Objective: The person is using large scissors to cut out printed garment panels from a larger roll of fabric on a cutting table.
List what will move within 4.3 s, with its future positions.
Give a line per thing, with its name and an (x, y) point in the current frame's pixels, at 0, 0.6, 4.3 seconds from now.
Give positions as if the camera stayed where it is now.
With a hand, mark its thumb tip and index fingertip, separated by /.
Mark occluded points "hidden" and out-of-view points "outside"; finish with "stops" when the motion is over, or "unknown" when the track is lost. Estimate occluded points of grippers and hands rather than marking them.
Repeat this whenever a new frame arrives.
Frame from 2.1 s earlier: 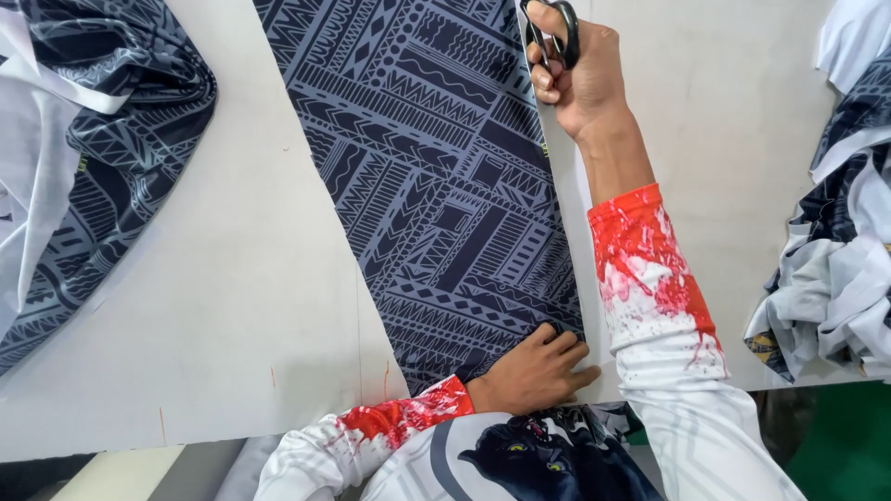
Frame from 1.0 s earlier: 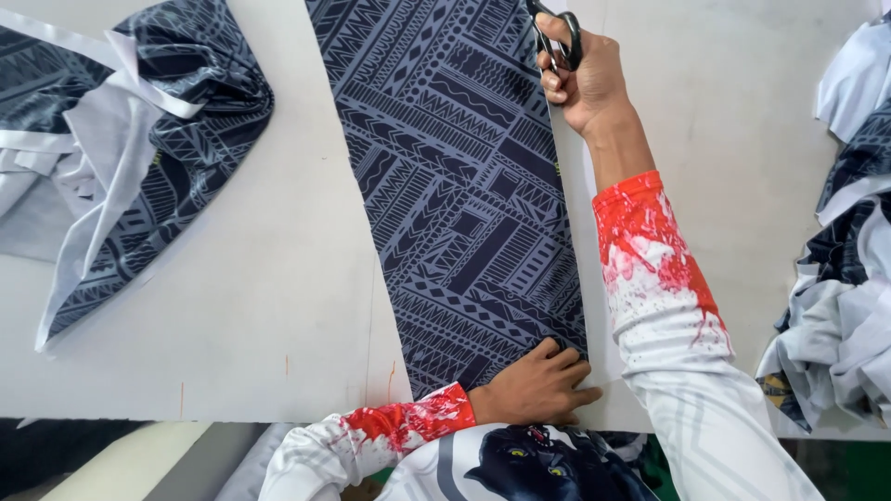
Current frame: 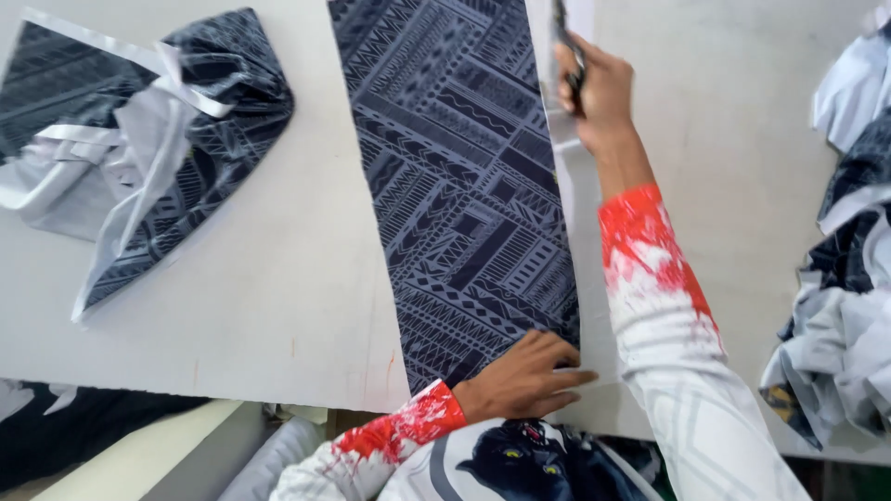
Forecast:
large black-handled scissors: (567, 49) (682, 204) outside
narrow navy patterned fabric panel: (462, 188) (429, 131) hidden
short white fabric offcut: (585, 174) (672, 273) hidden
left hand: (579, 395)/(594, 374) (308, 223)/(318, 205) outside
right hand: (563, 50)/(559, 30) (676, 253)/(697, 216) outside

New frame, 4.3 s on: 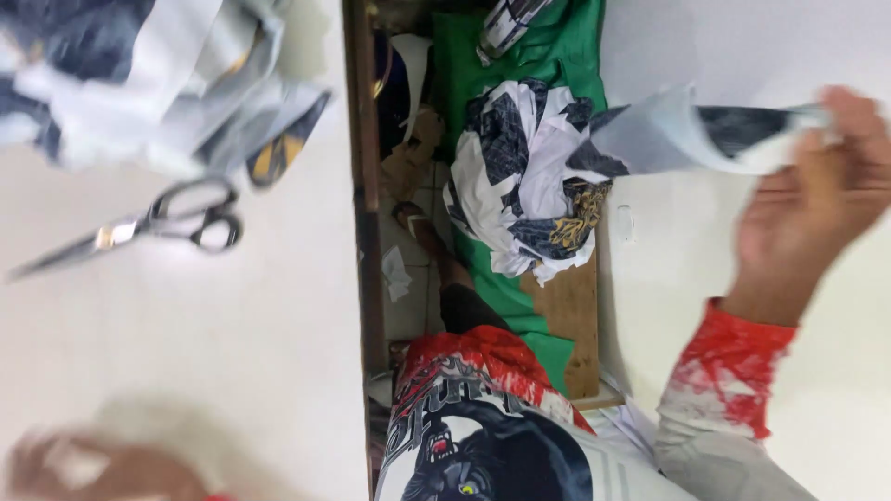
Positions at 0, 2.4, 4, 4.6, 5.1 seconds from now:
large navy printed sheet with white border: (682, 136) outside outside outside outside
left hand: (191, 500)/(181, 500) outside outside unknown
right hand: (794, 134)/(844, 105) outside unknown

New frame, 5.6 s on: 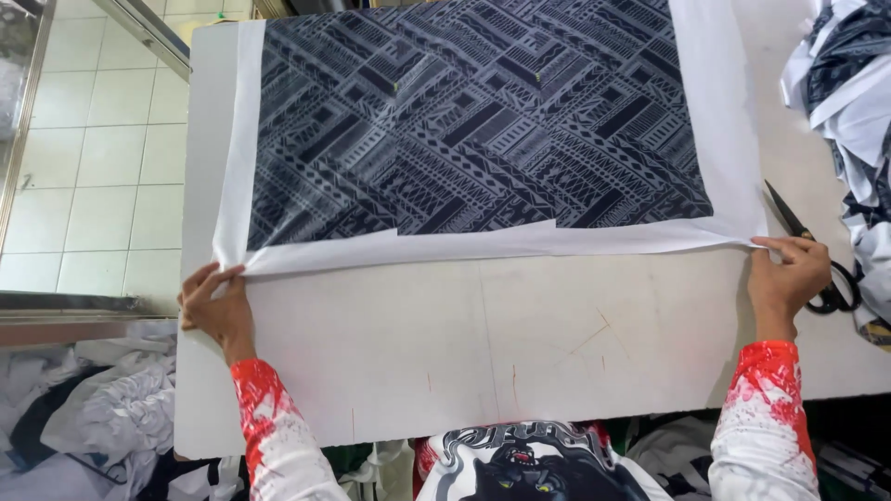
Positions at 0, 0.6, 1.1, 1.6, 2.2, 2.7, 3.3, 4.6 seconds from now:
large black-handled scissors: (813, 248) (813, 248) (813, 248) (802, 180) (766, 195) (500, 271) (156, 370) (108, 296)
large navy printed sheet with white border: (480, 118) (491, 128) (496, 124) (472, 132) (456, 157) (186, 189) stops
left hand: (239, 272)/(233, 262) (233, 305)/(231, 297) (215, 329)/(225, 311) (187, 310)/(169, 312) (167, 318)/(178, 319) (213, 251)/(174, 213) (192, 293)/(180, 224) (196, 304)/(181, 226)
right hand: (766, 250)/(762, 229) (795, 293)/(785, 276) (808, 311)/(785, 288) (808, 259)/(805, 228) (795, 245)/(831, 202) unknown

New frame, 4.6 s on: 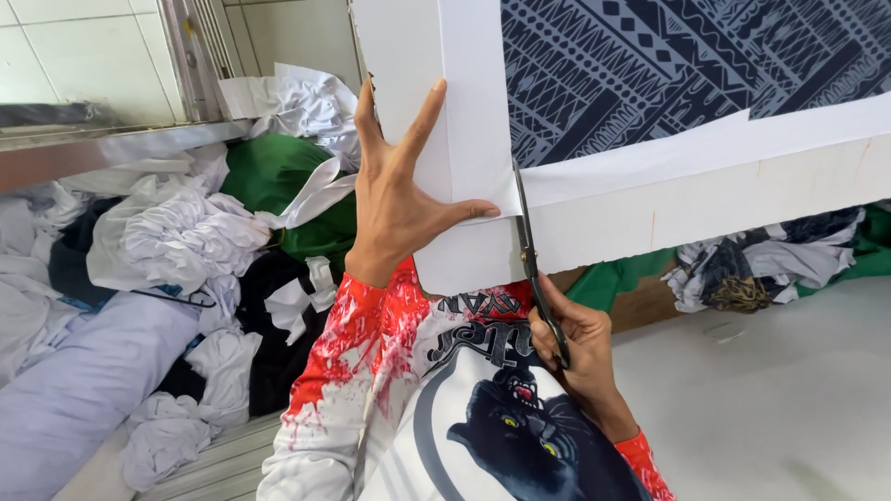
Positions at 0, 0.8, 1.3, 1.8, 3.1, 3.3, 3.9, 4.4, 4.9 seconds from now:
large black-handled scissors: (533, 271) (531, 226) (531, 198) (527, 161) (513, 45) (521, 23) outside outside outside
left hand: (506, 213)/(440, 87) (506, 210)/(440, 86) (507, 213)/(442, 84) (508, 224)/(440, 76) (495, 225)/(435, 82) (495, 228)/(436, 83) (490, 227)/(433, 79) (486, 234)/(433, 79) (483, 238)/(431, 78)
right hand: (532, 326)/(538, 271) (538, 279)/(539, 234) (532, 253)/(537, 205) (532, 217)/(534, 175) (525, 107)/(522, 73) (538, 90)/(526, 73) (525, 29)/(516, 6) outside outside

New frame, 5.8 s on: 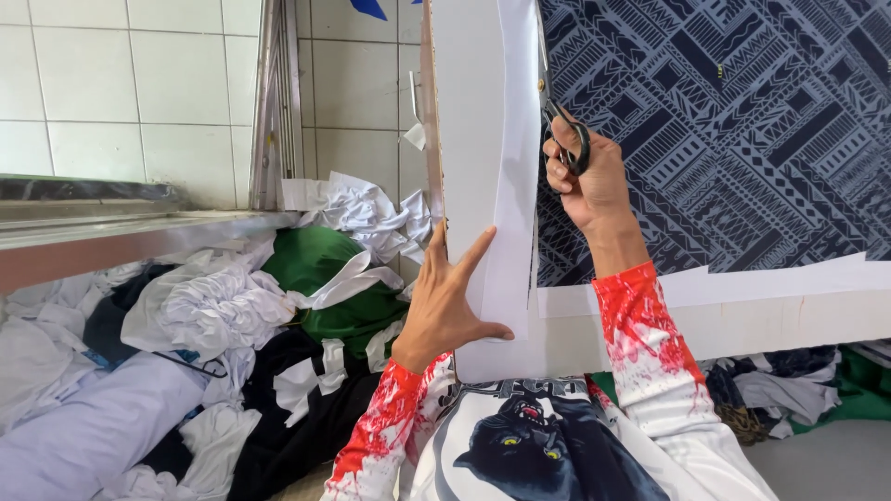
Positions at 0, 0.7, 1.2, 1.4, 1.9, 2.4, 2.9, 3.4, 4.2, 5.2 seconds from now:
large black-handled scissors: (551, 100) (552, 57) (552, 32) (551, 31) outside outside outside outside outside outside
left hand: (516, 342)/(492, 229) (509, 345)/(491, 230) (506, 348)/(490, 231) (506, 348)/(490, 232) (506, 349)/(490, 232) (505, 350)/(490, 232) (504, 351)/(490, 232) (504, 351)/(489, 231) (503, 353)/(487, 232) (503, 353)/(497, 249)
right hand: (559, 120)/(550, 112) (565, 72)/(558, 77) (563, 44)/(556, 49) (560, 42)/(555, 45) (568, 5)/(555, 11) outside outside outside outside outside

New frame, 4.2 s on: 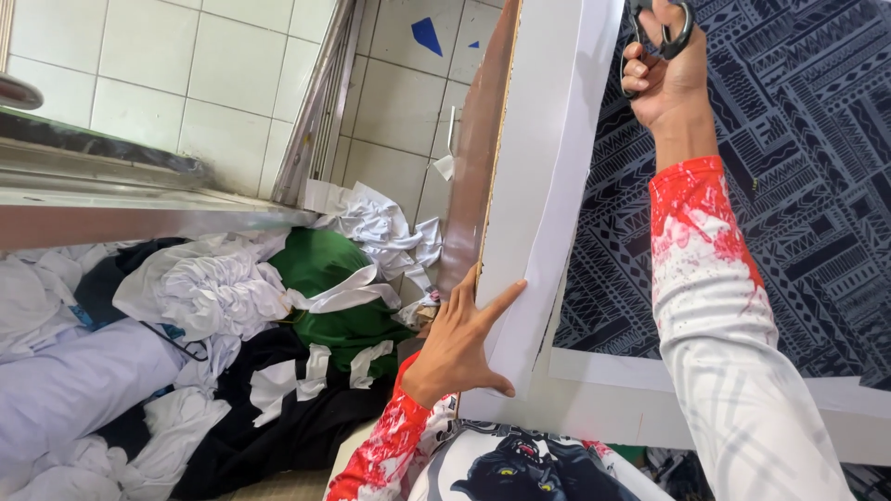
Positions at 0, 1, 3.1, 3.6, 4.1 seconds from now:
large black-handled scissors: (646, 19) outside hidden hidden (859, 420)
large navy printed sheet with white border: (800, 188) (800, 188) outside outside outside
left hand: (512, 400)/(523, 281) (515, 401)/(530, 299) (595, 336)/(572, 313) (597, 341)/(577, 310) (623, 348)/(584, 297)
right hand: (656, 8)/(637, 14) outside unknown

